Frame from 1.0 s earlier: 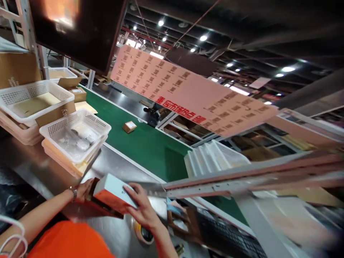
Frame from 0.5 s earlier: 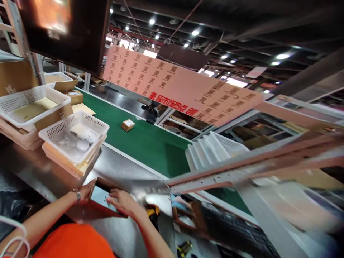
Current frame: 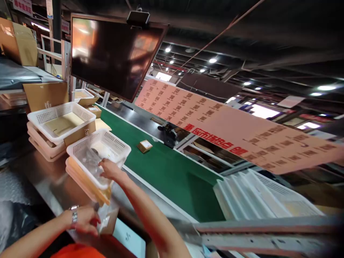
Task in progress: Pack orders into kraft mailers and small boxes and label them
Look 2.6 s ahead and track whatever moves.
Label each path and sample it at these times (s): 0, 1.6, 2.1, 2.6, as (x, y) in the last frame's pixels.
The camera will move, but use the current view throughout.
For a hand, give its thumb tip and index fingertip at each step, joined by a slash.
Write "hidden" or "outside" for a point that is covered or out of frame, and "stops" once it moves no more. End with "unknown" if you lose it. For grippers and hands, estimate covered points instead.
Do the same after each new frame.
clear bubble wrap pouch: (94, 166) (58, 154) (68, 155) (117, 179)
round white item: hidden (101, 152) (92, 151) (128, 184)
right hand: (102, 176)/(99, 168) (101, 154)/(103, 153) (91, 152)/(94, 148) (128, 186)/(121, 178)

